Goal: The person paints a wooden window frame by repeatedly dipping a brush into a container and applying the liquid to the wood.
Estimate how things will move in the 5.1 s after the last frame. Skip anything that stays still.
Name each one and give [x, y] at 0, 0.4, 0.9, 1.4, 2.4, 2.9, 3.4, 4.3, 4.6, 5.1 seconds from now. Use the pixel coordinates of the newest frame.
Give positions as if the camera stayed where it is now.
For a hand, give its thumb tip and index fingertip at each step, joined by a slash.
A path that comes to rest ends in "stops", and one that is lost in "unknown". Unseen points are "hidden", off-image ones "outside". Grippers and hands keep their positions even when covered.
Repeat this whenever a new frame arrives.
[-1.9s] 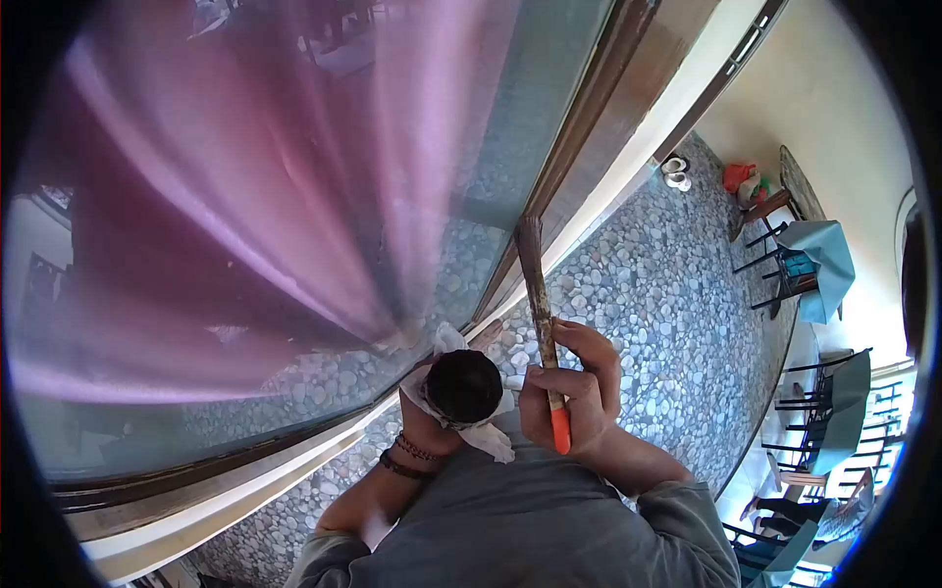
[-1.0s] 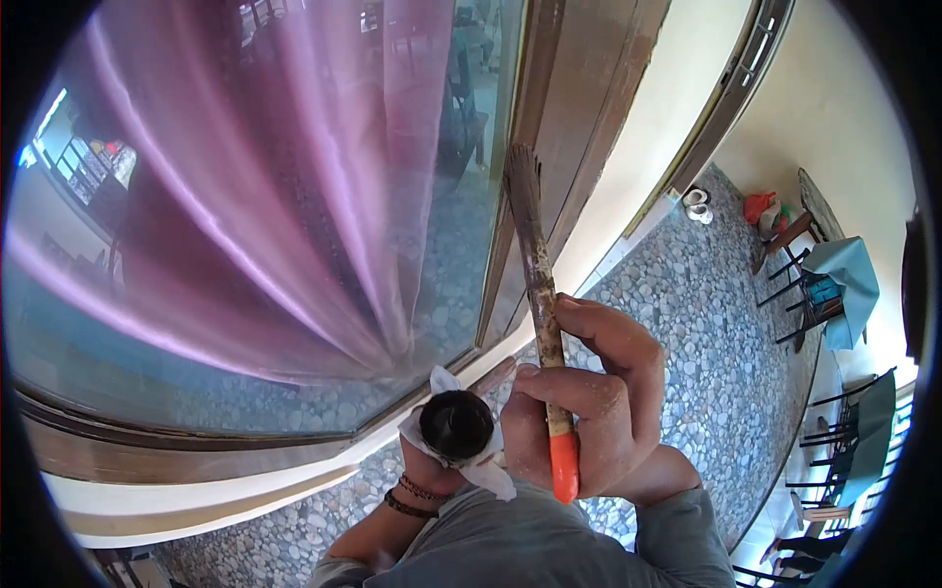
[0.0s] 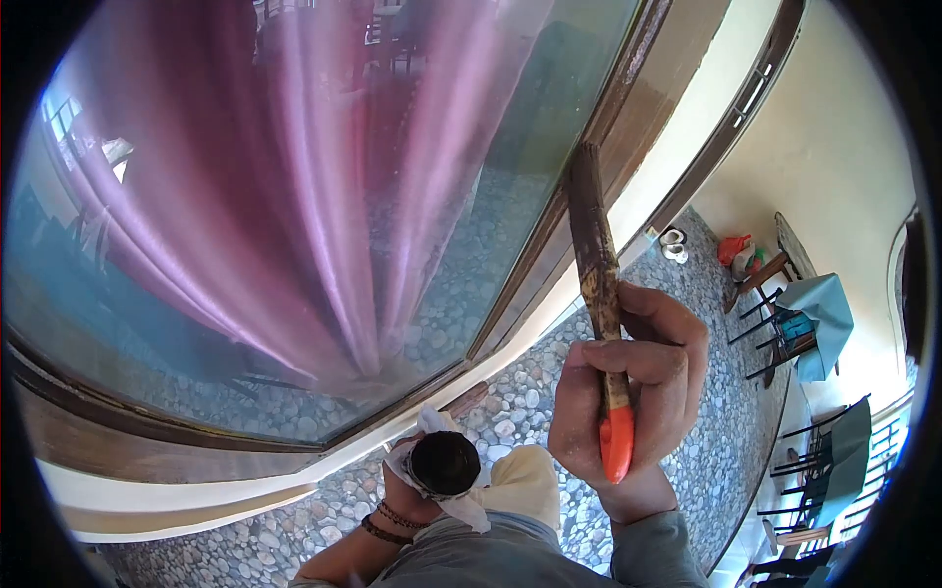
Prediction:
paintbrush with orange-tipped handle: [602, 306] [587, 321] [577, 335] [565, 340] [563, 368] [602, 416] [610, 407] [658, 421] [663, 490] [620, 494]
small paint can wrapped in white tissue: [442, 465] [437, 474] [436, 479] [435, 481] [439, 478] [452, 478] [462, 473] [517, 460] [511, 461] [513, 474]
left hand: [404, 431]/[443, 426] [401, 442]/[439, 436] [393, 446]/[434, 438] [393, 447]/[434, 441] [397, 445]/[442, 443] [412, 452]/[459, 450] [424, 450]/[463, 442] [481, 441]/[522, 433] [470, 440]/[494, 425] [461, 448]/[490, 430]
right hand: [588, 348]/[603, 342] [578, 355]/[590, 360] [565, 371]/[574, 365] [553, 376]/[564, 372] [559, 400]/[569, 400] [628, 437]/[632, 423] [631, 420]/[628, 413] [700, 429]/[702, 402] [670, 498]/[696, 467] [604, 502]/[625, 478]

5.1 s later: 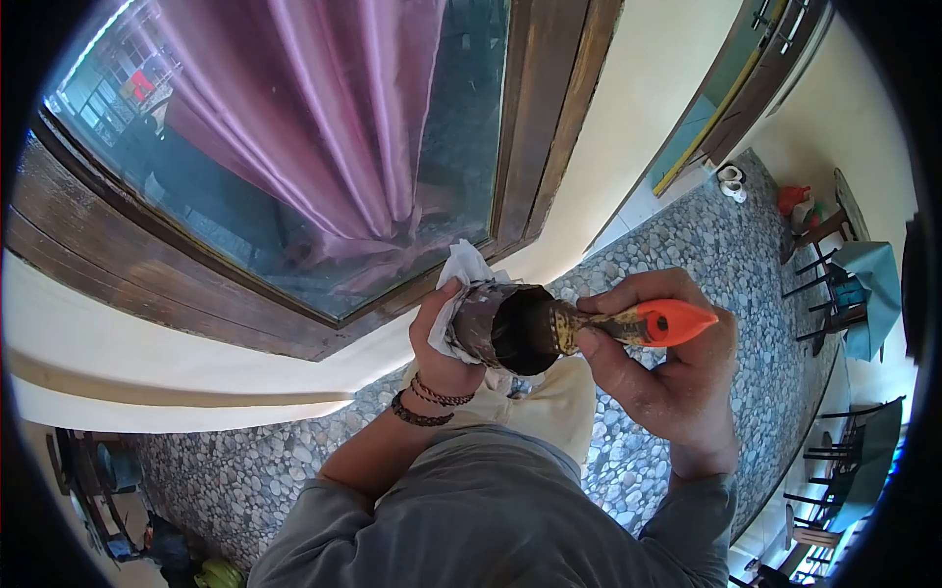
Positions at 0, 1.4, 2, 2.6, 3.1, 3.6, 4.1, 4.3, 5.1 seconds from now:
paintbrush with orange-tipped handle: [611, 326] [599, 340] [622, 326] [576, 359] [584, 368] [611, 353] [662, 202] [666, 119] [639, 199]
small paint can wrapped in white tissue: [503, 326] [511, 321] [503, 321] [504, 312] [493, 311] [489, 320] [458, 327] [438, 334] [469, 342]
left hand: [444, 284]/[481, 269] [452, 289]/[490, 280] [456, 291]/[488, 287] [449, 288]/[486, 276] [442, 286]/[476, 277] [440, 288]/[472, 277] [415, 299]/[455, 293] [394, 307]/[435, 303] [431, 312]/[463, 310]
right hand: [590, 339]/[615, 297] [588, 365]/[597, 344] [648, 342]/[678, 310] [576, 391]/[587, 383] [606, 423]/[615, 413] [625, 377]/[647, 362] [710, 257]/[699, 235] [723, 208]/[709, 172] [655, 257]/[642, 228]

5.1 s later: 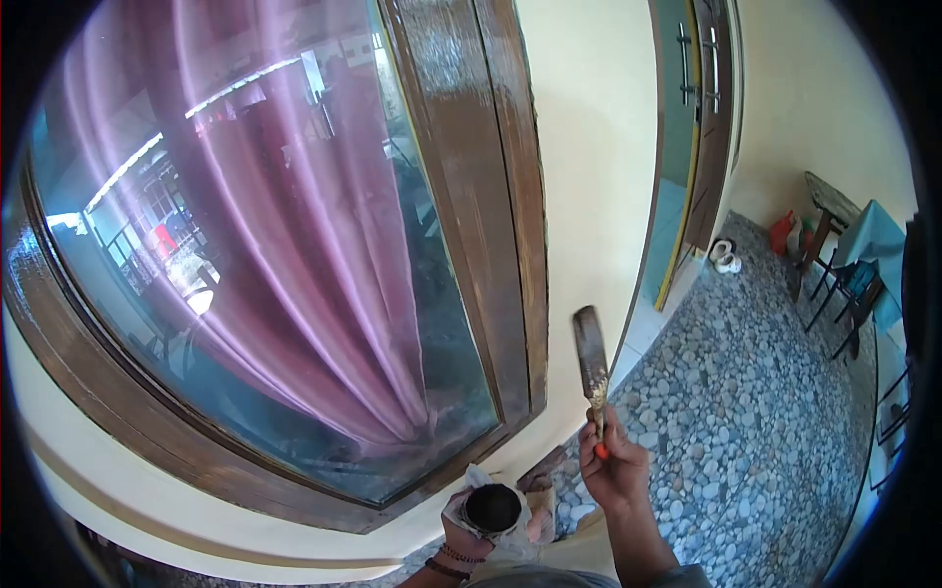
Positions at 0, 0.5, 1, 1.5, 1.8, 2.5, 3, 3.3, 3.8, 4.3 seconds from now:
paintbrush with orange-tipped handle: [595, 382] [538, 290] [518, 257] [508, 257] [528, 258] [506, 265] [522, 278] [514, 254] [510, 279] [513, 303]
left hand: [457, 492]/[483, 486] [457, 500]/[481, 489] [471, 507]/[483, 494] [461, 501]/[481, 494] [472, 504]/[488, 495] [452, 496]/[477, 490] [474, 510]/[489, 500] [449, 500]/[471, 491] stops
right hand: [615, 424]/[603, 402] [569, 350]/[546, 321] [552, 310]/[532, 282] [542, 314]/[527, 287] [558, 318]/[544, 287] [535, 322]/[525, 295] [547, 333]/[535, 308] [548, 308]/[535, 280] [542, 329]/[530, 307] [542, 348]/[530, 328]

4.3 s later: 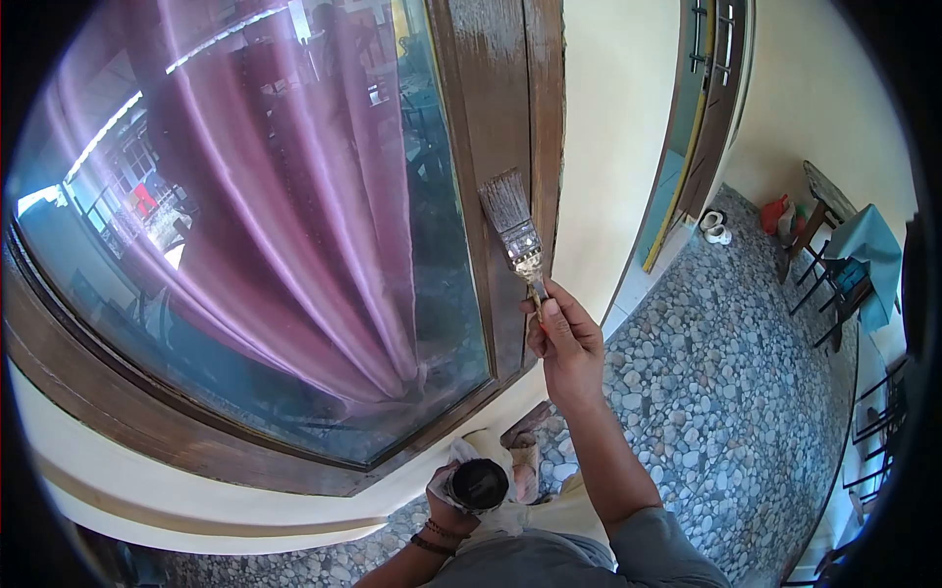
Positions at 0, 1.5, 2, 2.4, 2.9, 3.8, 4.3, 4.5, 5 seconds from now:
paintbrush with orange-tipped handle: [523, 250] [520, 307] [519, 322] [520, 332] [520, 344] [517, 355] [515, 361] [515, 364] [517, 372]
small paint can wrapped in white tissue: [478, 485] [479, 496] [482, 499] [485, 500] [485, 503] stops
left hand: [445, 466]/[470, 458] [445, 475]/[465, 470] [449, 476]/[471, 470] [453, 475]/[478, 472] [454, 480]/[475, 477] [456, 481]/[478, 480] [455, 482]/[478, 481] [463, 485]/[481, 481] [464, 485]/[482, 481]
right hand: [554, 301]/[539, 279] [544, 349]/[535, 329] [543, 361]/[534, 343] [540, 371]/[534, 354] [539, 380]/[533, 364] [536, 388]/[531, 373] [535, 393]/[530, 379] [533, 395]/[528, 382] [534, 401]/[530, 390]

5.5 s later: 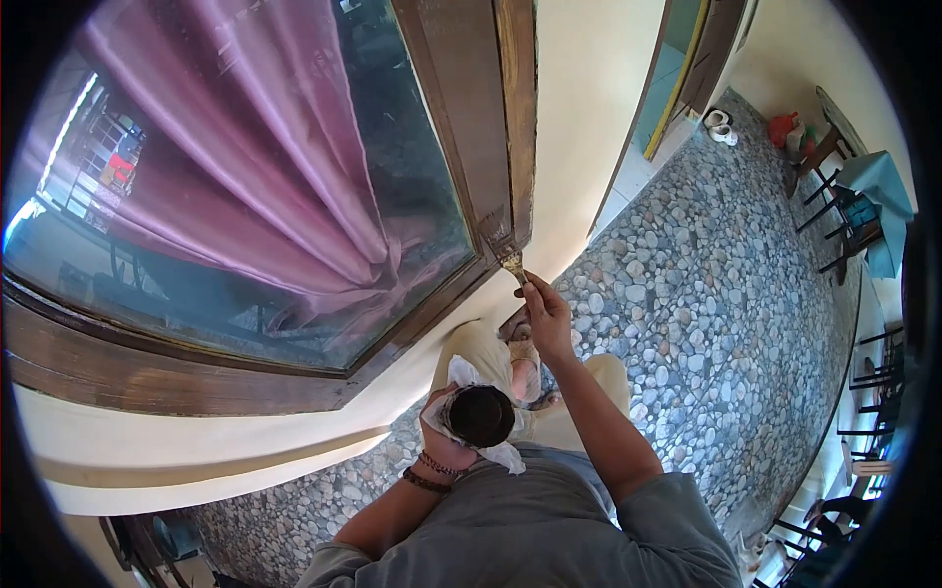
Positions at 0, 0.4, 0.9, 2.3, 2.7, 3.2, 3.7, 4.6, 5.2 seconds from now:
paintbrush with orange-tipped handle: [506, 253] [528, 230] [505, 212] [502, 218] [502, 227] [504, 238] stops
right hand: [528, 286]/[524, 275] [552, 275]/[547, 254] [530, 261]/[529, 238] [526, 267]/[526, 246] [525, 271]/[525, 251] [524, 278]/[522, 262] [525, 283]/[524, 267] stops

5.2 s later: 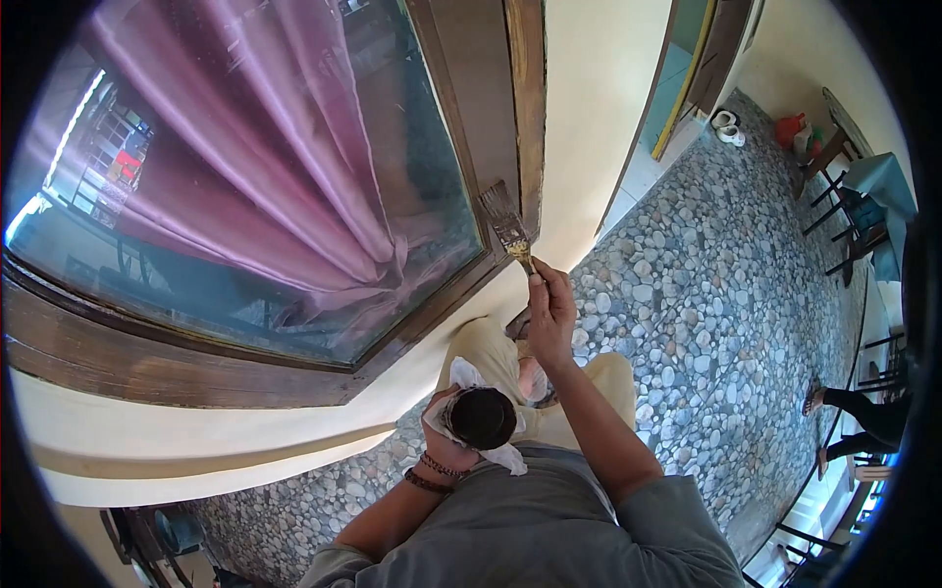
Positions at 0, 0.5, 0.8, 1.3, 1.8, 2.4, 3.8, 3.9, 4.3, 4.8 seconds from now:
paintbrush with orange-tipped handle: [514, 240] [580, 281] [598, 279] [608, 311] [588, 332] [557, 299] [527, 305] [526, 307] [535, 309] [572, 299]
small paint can wrapped in white tissue: [480, 419] [480, 406] [492, 383] [521, 381] [525, 355] [506, 354] [478, 348] [475, 347] [483, 360] [477, 359]
left hand: [443, 389]/[467, 385] [441, 380]/[469, 374] [448, 358]/[486, 351] [475, 353]/[526, 343] [474, 350]/[512, 319] [455, 356]/[500, 319] [431, 350]/[482, 309] [429, 349]/[480, 307] [440, 357]/[484, 321] [434, 357]/[472, 324]
right hand: [538, 279]/[535, 263] [605, 308]/[575, 304] [639, 313]/[594, 319] [639, 350]/[605, 343] [602, 385]/[601, 360] [565, 363]/[577, 334] [542, 368]/[559, 359] [543, 372]/[558, 362] [555, 361]/[571, 346] [601, 349]/[583, 349]

